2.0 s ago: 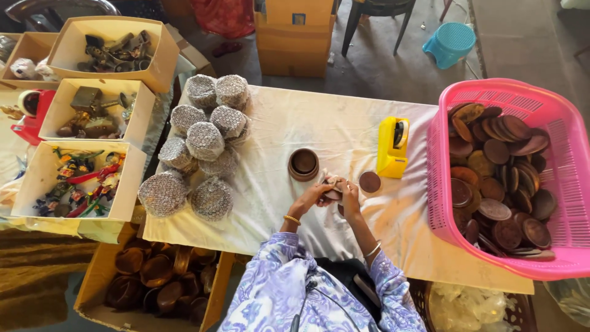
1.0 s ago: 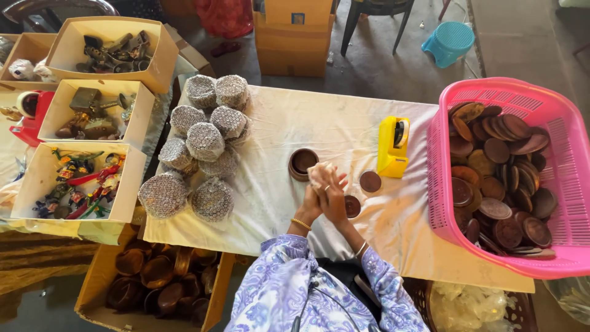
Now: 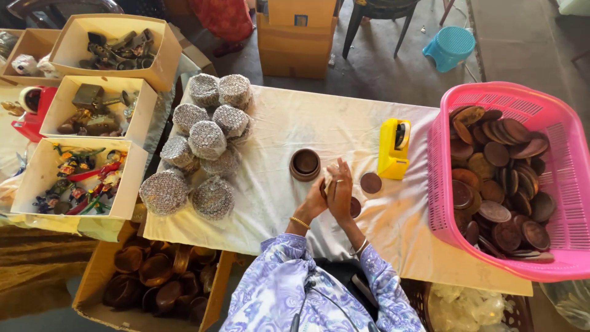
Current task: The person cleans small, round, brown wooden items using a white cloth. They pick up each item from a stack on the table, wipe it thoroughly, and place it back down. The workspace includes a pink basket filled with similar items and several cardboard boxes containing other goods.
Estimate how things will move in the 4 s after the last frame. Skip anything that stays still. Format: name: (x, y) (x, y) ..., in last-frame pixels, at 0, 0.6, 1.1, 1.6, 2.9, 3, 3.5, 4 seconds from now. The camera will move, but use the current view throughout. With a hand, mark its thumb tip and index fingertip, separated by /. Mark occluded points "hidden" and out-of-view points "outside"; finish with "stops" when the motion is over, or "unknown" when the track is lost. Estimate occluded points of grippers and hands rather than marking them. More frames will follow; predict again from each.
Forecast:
left hand: (324, 176)/(337, 175) (305, 175)/(315, 188) (302, 170)/(326, 173) (308, 171)/(328, 177) (324, 178)/(345, 179) (328, 181)/(344, 183) (321, 182)/(335, 183) (312, 180)/(328, 183)
right hand: (333, 178)/(330, 168) (316, 183)/(318, 177) (312, 189)/(312, 172) (325, 177)/(327, 171) (323, 178)/(320, 167) (326, 179)/(325, 174) (329, 181)/(335, 174) (318, 184)/(324, 180)

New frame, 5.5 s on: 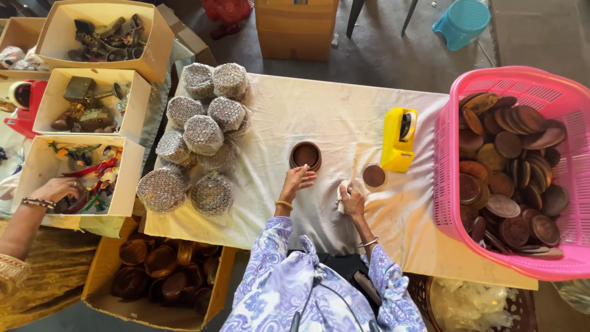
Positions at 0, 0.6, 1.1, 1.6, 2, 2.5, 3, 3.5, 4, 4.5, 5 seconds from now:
white wiping cloth: (345, 194) (365, 172) (361, 171) (358, 173) (351, 158) (317, 172) (324, 179) (323, 174) (335, 174) (332, 175) (325, 177)
round brown wooden coaster: (373, 175) hidden hidden (344, 171) (331, 178) (327, 171) (319, 174) (321, 177) (324, 177) (324, 179) (322, 183)
left hand: (306, 164)/(310, 167) (308, 167)/(309, 163) (317, 172)/(309, 159) (316, 160)/(330, 157) (305, 162)/(335, 159) (298, 158)/(327, 154) (298, 162)/(326, 159) (300, 160)/(329, 159) (306, 160)/(334, 161) (307, 162)/(338, 164) (304, 164)/(332, 162)
right hand: (341, 184)/(342, 189) (358, 177)/(377, 166) (356, 180)/(371, 169) (356, 176)/(351, 166) (341, 169)/(358, 154) (328, 183)/(322, 173) (322, 184)/(323, 181) (319, 187)/(319, 178) (328, 178)/(329, 168) (328, 177)/(328, 168) (323, 177)/(323, 168)

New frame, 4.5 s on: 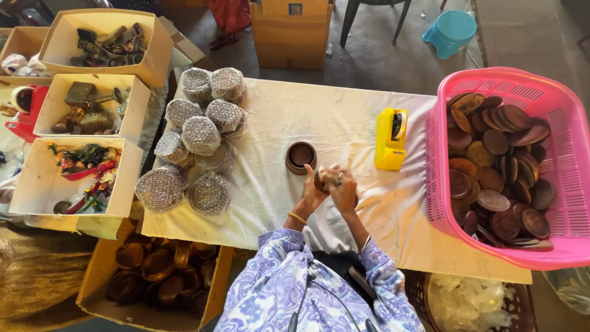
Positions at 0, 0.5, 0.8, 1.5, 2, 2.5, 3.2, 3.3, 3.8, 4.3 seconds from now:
white wiping cloth: (329, 175) (323, 178) (334, 172) (323, 179) (324, 180) (324, 189) (324, 190) (322, 186) (337, 175) (327, 184)
left hand: (305, 164)/(335, 166) (301, 166)/(329, 164) (308, 166)/(327, 163) (298, 167)/(320, 163) (300, 166)/(322, 164) (306, 166)/(326, 162) (305, 166)/(323, 161) (309, 168)/(328, 164) (315, 169)/(332, 166) (311, 170)/(329, 181)
right hand: (325, 178)/(325, 168) (320, 178)/(320, 169) (331, 173)/(331, 164) (323, 184)/(322, 177) (323, 184)/(324, 177) (322, 184)/(325, 178) (321, 188)/(325, 183) (320, 187)/(323, 182) (336, 175)/(337, 169) (331, 180)/(329, 172)

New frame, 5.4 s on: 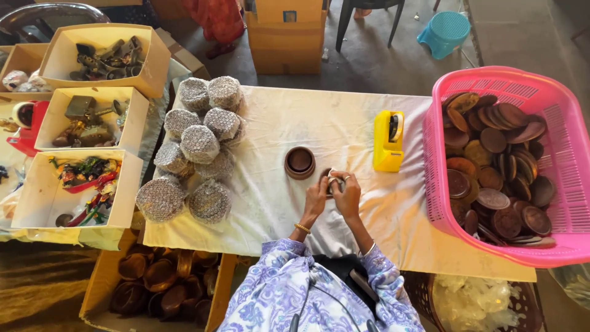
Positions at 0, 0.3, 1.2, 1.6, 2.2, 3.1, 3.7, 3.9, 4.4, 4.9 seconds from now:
white wiping cloth: (336, 181) (339, 181) (339, 179) (340, 181) (333, 184) (340, 180) (340, 179) (341, 175) (341, 176) (322, 188)
left hand: (326, 177)/(331, 181) (326, 175)/(333, 179) (329, 177)/(332, 178) (331, 177)/(332, 179) (325, 174)/(330, 176) (327, 173)/(331, 173) (328, 173)/(329, 171) (332, 177)/(334, 177) (331, 176)/(335, 179) (306, 164)/(323, 153)
right hand: (334, 179)/(333, 173) (338, 180)/(338, 173) (339, 179)/(339, 172) (340, 179)/(340, 172) (336, 180)/(335, 173) (338, 176)/(337, 170) (339, 177)/(339, 171) (341, 177)/(340, 170) (341, 176)/(340, 170) (325, 191)/(322, 182)

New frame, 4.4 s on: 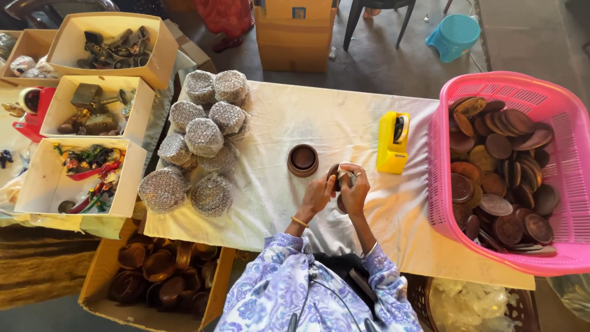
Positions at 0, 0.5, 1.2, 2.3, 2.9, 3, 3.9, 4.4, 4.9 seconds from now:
white wiping cloth: (344, 175) (325, 186) (332, 183) (339, 177) (337, 177) (344, 171) (333, 185) stops
left hand: (334, 175)/(338, 177) (309, 161)/(327, 152) (321, 165)/(335, 156) (319, 162)/(334, 154) (324, 170)/(337, 168) (324, 165)/(341, 160) (326, 165)/(344, 165) (328, 168)/(344, 167) (324, 170)/(342, 168)
right hand: (344, 175)/(343, 169) (328, 189)/(325, 181) (331, 183)/(331, 176) (336, 181)/(335, 174) (336, 178)/(334, 171) (339, 176)/(338, 169) (331, 183)/(332, 174) stops

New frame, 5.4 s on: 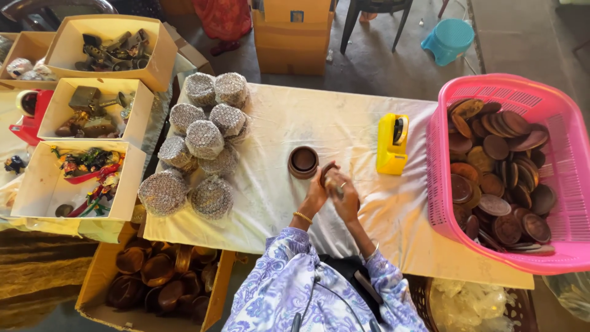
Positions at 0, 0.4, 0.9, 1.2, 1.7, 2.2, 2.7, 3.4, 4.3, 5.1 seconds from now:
round brown wooden coaster: (328, 172) (333, 177) (332, 174) (331, 180) (331, 176) (316, 175) (331, 178) hidden (322, 187) (327, 172)
left hand: (318, 166)/(334, 162) (327, 168)/(343, 167) (318, 165)/(337, 164) (324, 169)/(337, 168) (320, 167)/(335, 166) (301, 165)/(322, 162) (316, 169)/(340, 170) (318, 174)/(330, 180) (313, 167)/(334, 168) (318, 160)/(333, 159)
right hand: (330, 185)/(331, 172) (331, 185)/(336, 172) (328, 190)/(330, 177) (339, 186)/(337, 176) (334, 189)/(335, 178) (326, 190)/(320, 183) (337, 180)/(339, 170) (329, 184)/(329, 174) (323, 188)/(321, 180) (332, 184)/(334, 175)

